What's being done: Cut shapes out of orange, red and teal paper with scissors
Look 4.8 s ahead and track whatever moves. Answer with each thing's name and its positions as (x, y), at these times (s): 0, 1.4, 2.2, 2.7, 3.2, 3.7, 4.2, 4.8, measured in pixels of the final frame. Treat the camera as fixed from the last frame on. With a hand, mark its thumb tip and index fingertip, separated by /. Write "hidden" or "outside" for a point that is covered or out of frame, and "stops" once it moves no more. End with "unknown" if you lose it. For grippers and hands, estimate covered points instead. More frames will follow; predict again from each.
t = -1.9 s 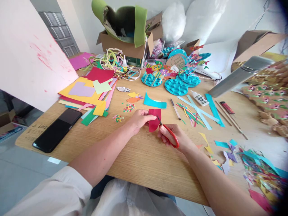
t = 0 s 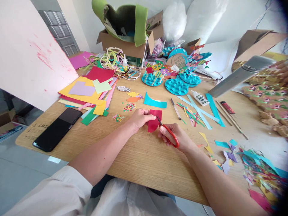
red paper piece: (154, 120) (155, 120) (155, 121) (155, 121) (155, 122) (158, 118) (158, 117) (161, 117)
left hand: (157, 118)/(157, 118) (157, 116)/(156, 117) (157, 118)/(157, 118) (156, 116)/(156, 117) (157, 117)/(153, 118) (156, 114)/(153, 114) (154, 114)/(154, 113) (156, 115)/(155, 116)
right hand: (156, 128)/(160, 138) (156, 128)/(161, 138) (158, 126)/(160, 138) (157, 127)/(160, 139) (158, 127)/(159, 139) (162, 123)/(160, 137) (159, 130)/(162, 139) (155, 132)/(164, 137)

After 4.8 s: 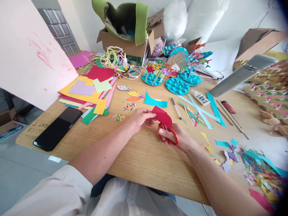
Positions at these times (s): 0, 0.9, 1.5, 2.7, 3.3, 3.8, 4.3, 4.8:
red paper piece: (162, 116) (163, 119) (164, 121) (164, 122) stops

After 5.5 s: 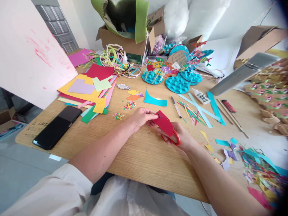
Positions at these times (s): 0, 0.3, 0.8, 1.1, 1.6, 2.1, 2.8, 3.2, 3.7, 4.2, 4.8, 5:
red paper piece: (163, 123) (162, 124) (161, 126) (160, 127) (157, 125) (156, 123) (155, 125) (154, 125) (153, 125) stops
red-handled scissors: (171, 135) (171, 133) (171, 132) (171, 131) (169, 129) stops
right hand: (154, 134)/(167, 140) (159, 135)/(165, 137) (158, 136)/(164, 139) (158, 135)/(165, 139) (155, 133)/(164, 138) (155, 128)/(160, 135) (157, 126)/(161, 135) (158, 125)/(162, 135) (159, 125)/(159, 135) (157, 126)/(159, 136) (160, 124)/(159, 135) (160, 122)/(158, 135)

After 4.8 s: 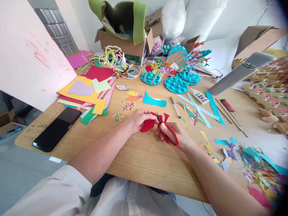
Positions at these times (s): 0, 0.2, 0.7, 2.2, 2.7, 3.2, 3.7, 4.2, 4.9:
red paper piece: (149, 124) (150, 124) (149, 124) (147, 123) (146, 123) (155, 109) (154, 110) (152, 111) (151, 112)
red-handled scissors: (166, 130) (167, 130) (167, 130) (167, 131) (167, 132) (171, 125) (168, 127) (167, 129) (169, 129)
left hand: (157, 118)/(156, 119) (158, 118)/(156, 119) (157, 119)/(156, 119) (156, 120)/(154, 119) (157, 121)/(153, 120) (155, 111)/(154, 112) (162, 114)/(157, 115) (161, 115)/(157, 114) (160, 115)/(156, 116)
right hand: (158, 124)/(158, 135) (159, 123)/(157, 135) (157, 126)/(159, 136) (158, 126)/(160, 138) (156, 128)/(160, 139) (165, 117)/(161, 131) (160, 120)/(158, 132) (156, 123)/(159, 134) (159, 121)/(158, 134)

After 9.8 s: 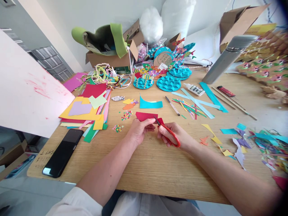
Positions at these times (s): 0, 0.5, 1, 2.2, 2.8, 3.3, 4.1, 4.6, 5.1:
red paper piece: (148, 116) (151, 119) (150, 127) (155, 129) (156, 130) (156, 129) (155, 130) (153, 130) (153, 130)
left hand: (157, 119)/(154, 119) (152, 115)/(146, 113) (156, 118)/(153, 120) (158, 121)/(155, 123) stops
right hand: (155, 127)/(161, 138) (160, 122)/(161, 137) (161, 123)/(160, 140) (160, 124)/(167, 144) (159, 124)/(167, 143) (159, 124)/(168, 144) (158, 126)/(166, 142) (159, 126)/(160, 140) (158, 126)/(160, 139)

